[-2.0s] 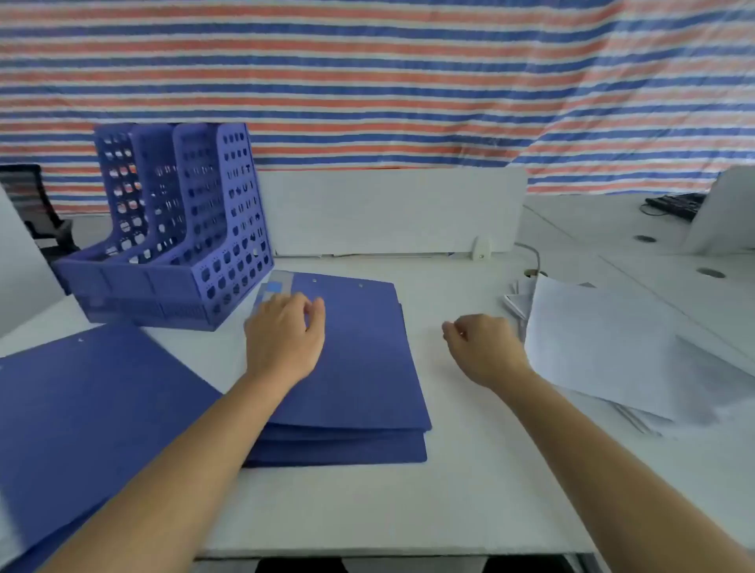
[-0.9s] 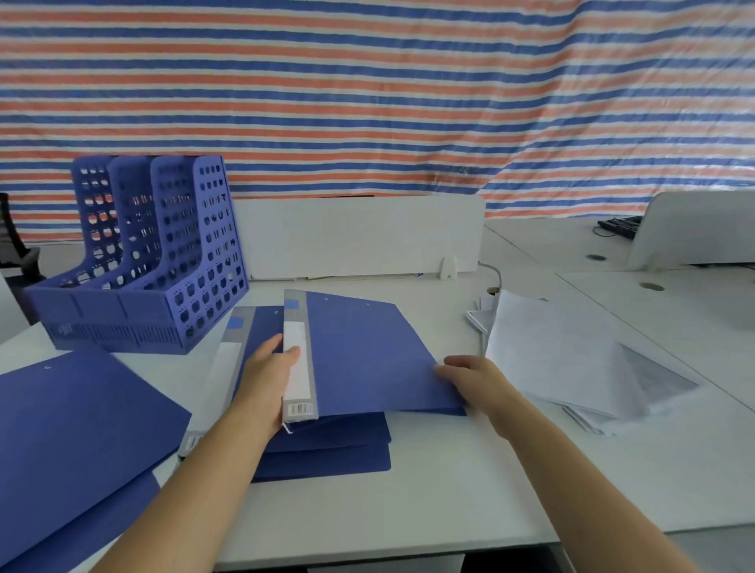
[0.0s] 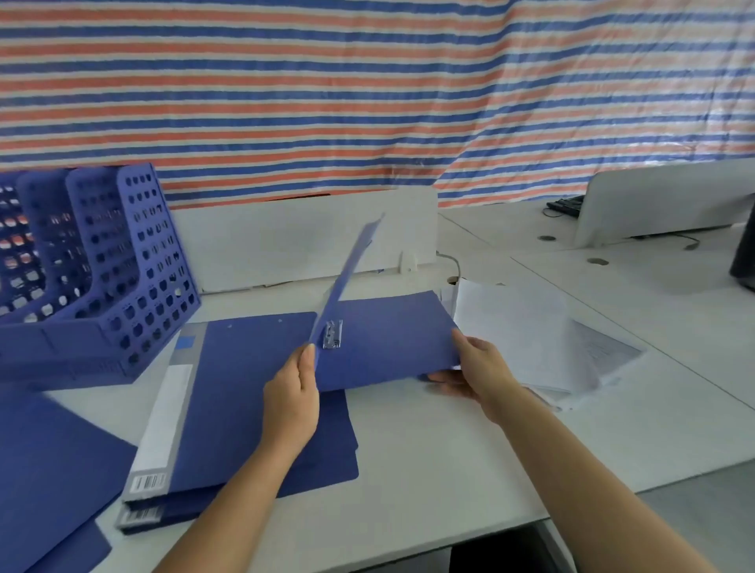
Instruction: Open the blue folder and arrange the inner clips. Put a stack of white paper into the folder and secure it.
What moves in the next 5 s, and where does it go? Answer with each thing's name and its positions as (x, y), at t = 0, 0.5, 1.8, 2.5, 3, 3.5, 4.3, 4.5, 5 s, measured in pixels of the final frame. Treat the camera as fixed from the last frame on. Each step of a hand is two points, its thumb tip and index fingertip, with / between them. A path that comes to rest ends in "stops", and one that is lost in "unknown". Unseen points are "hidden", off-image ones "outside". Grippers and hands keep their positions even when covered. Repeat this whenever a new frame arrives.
blue clip folder: (372, 337) (322, 348) (298, 355) stops
stack of blank white paper: (519, 333) (519, 333) (519, 333) (519, 333) (519, 333) (519, 333) (509, 232) (468, 193) (389, 277)
left hand: (309, 345)/(323, 371) (305, 343)/(295, 377) (299, 371)/(320, 349) (306, 316)/(307, 330) (314, 329)/(325, 320) (454, 355)/(455, 330) (413, 324)/(400, 306) (372, 280)/(354, 264) (312, 304)/(318, 286)
right hand: (455, 330)/(438, 345) (454, 344)/(452, 350) (379, 351)/(374, 342) (380, 350)/(373, 342) (421, 340)/(408, 327) (576, 329)/(580, 325) (572, 252)/(567, 264) (529, 251)/(518, 248) (456, 306)/(442, 294)

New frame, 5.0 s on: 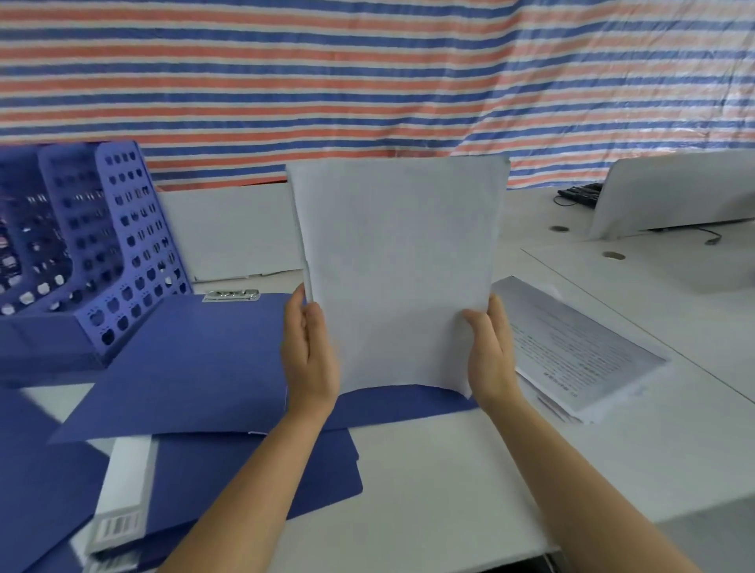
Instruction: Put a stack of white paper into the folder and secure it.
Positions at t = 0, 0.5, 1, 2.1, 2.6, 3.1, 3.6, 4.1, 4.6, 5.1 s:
stack of blank white paper: (398, 274) (396, 283) (433, 351) (398, 356) (395, 349) (393, 355) (391, 349) (388, 331) (413, 324) (400, 333)
left hand: (312, 304)/(318, 284) (317, 291)/(329, 306) (299, 326)/(303, 318) (310, 322)/(316, 313) (303, 325)/(314, 314) (302, 325)/(313, 314) (307, 323)/(315, 313) (318, 268)/(312, 305) (294, 292)/(308, 301) (306, 312)/(316, 313)
right hand: (471, 309)/(456, 296) (463, 288)/(458, 308) (477, 315)/(469, 326) (440, 318)/(435, 330) (438, 312)/(433, 326) (436, 319)/(431, 328) (440, 316)/(431, 326) (436, 297)/(429, 310) (458, 302)/(451, 315) (450, 312)/(441, 323)

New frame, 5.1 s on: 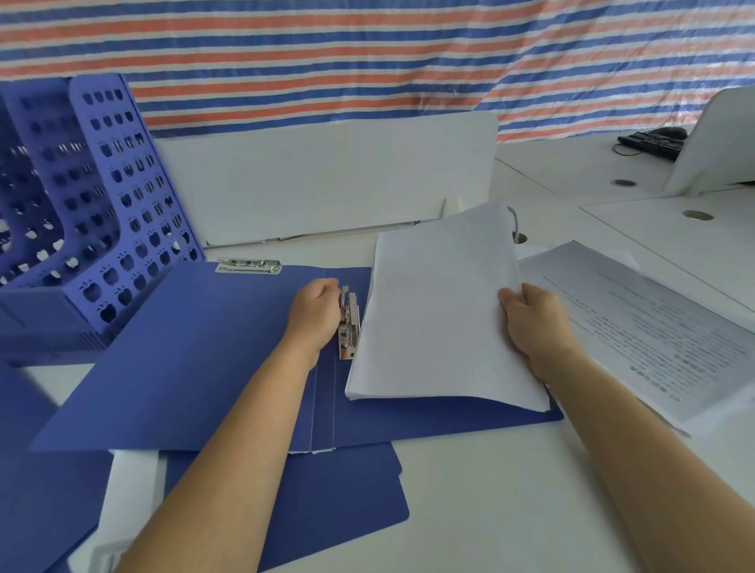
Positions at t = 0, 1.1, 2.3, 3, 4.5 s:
blue clip folder: (324, 358) (324, 358) (324, 358) (326, 334) (347, 367)
stack of blank white paper: (442, 311) (429, 340) (426, 337) (422, 326) (426, 327)
left hand: (332, 285)/(343, 288) (339, 286)/(338, 271) (312, 368)/(346, 347) (318, 356)/(347, 321) (332, 319)/(339, 280)
right hand: (507, 288)/(494, 300) (481, 299)/(483, 313) (490, 301)/(491, 317) (484, 289)/(495, 292) (479, 312)/(490, 287)

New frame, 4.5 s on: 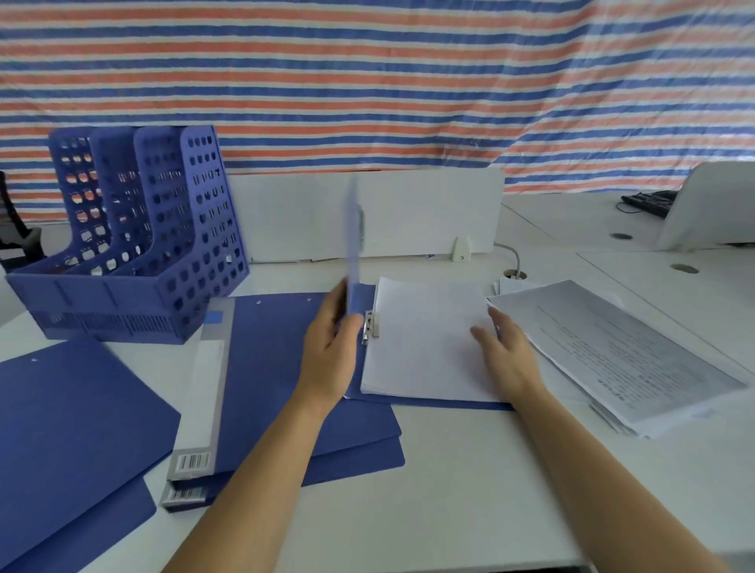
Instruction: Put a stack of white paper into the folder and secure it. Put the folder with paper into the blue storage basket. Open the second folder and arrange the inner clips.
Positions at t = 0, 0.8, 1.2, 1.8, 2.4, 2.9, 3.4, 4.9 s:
blue clip folder: (372, 331) (397, 336) (305, 259) outside outside (10, 167) (59, 201) (81, 213)
blue clip folder: (277, 378) (277, 378) (277, 378) (277, 378) (277, 378) (277, 378) (277, 378) (394, 326)
left hand: (358, 313)/(366, 285) (350, 327)/(354, 333) (281, 316)/(270, 304) outside (14, 206)/(11, 217) (60, 236)/(36, 241) (97, 240)/(75, 238) (373, 369)/(352, 331)
right hand: (475, 326)/(486, 308) (456, 330)/(475, 312) (422, 281)/(411, 276) (197, 274)/(197, 250) (198, 280)/(208, 264) (195, 282)/(202, 270) (198, 283)/(201, 264) (474, 317)/(467, 341)

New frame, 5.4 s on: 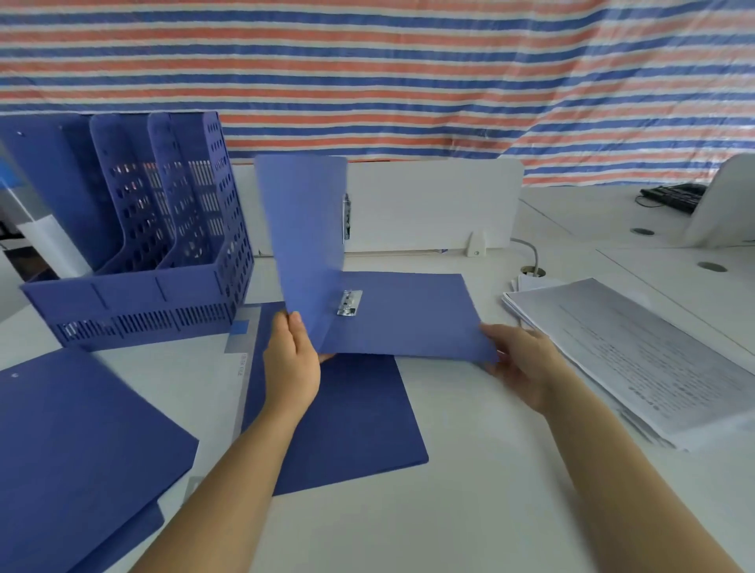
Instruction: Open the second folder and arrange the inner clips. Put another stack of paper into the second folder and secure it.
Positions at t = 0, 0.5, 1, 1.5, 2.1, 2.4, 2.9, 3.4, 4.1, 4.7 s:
blue clip folder: (360, 301) (384, 326) (386, 333) (384, 341) stops
left hand: (294, 311)/(309, 322) (366, 340)/(360, 380) (385, 346)/(394, 321) (384, 350)/(396, 325) (391, 319)/(396, 277) (385, 297)/(389, 270) (417, 312)/(419, 293) (574, 370)/(582, 336) (589, 377)/(579, 355) (580, 376)/(585, 376)
right hand: (478, 330)/(474, 333) (550, 330)/(533, 321) (483, 338)/(479, 306) (469, 343)/(461, 326) (469, 342)/(460, 326) (468, 339)/(460, 325) (530, 332)/(514, 315) (723, 363)/(735, 353) (748, 348)/(738, 354) (677, 357)/(662, 348)

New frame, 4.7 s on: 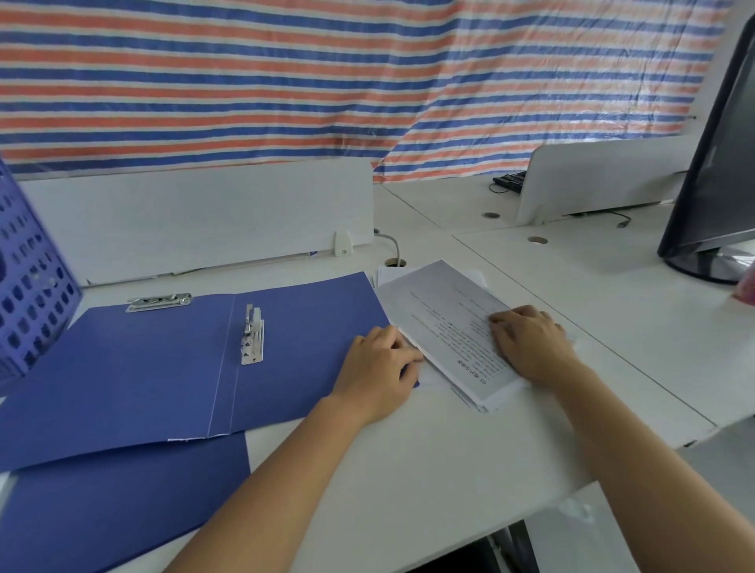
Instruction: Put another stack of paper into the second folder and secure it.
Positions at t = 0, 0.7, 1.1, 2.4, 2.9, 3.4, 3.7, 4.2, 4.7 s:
stack of printed paper: (457, 325) (469, 324) (421, 243) (338, 335) (326, 340) stops
left hand: (415, 359)/(423, 357) (437, 320)/(441, 298) (369, 251)/(365, 221) (217, 322)/(226, 308) (221, 324)/(233, 307) (229, 316)/(238, 303) (235, 305)/(236, 295) (235, 330)/(242, 323) (222, 367)/(252, 351)
right hand: (497, 324)/(490, 318) (509, 321)/(506, 312) (483, 271)/(466, 283) (394, 319)/(383, 330) (382, 322)/(371, 331) (381, 330)/(370, 341) (381, 329)/(370, 341) (383, 329)/(373, 343) (385, 329)/(377, 343)

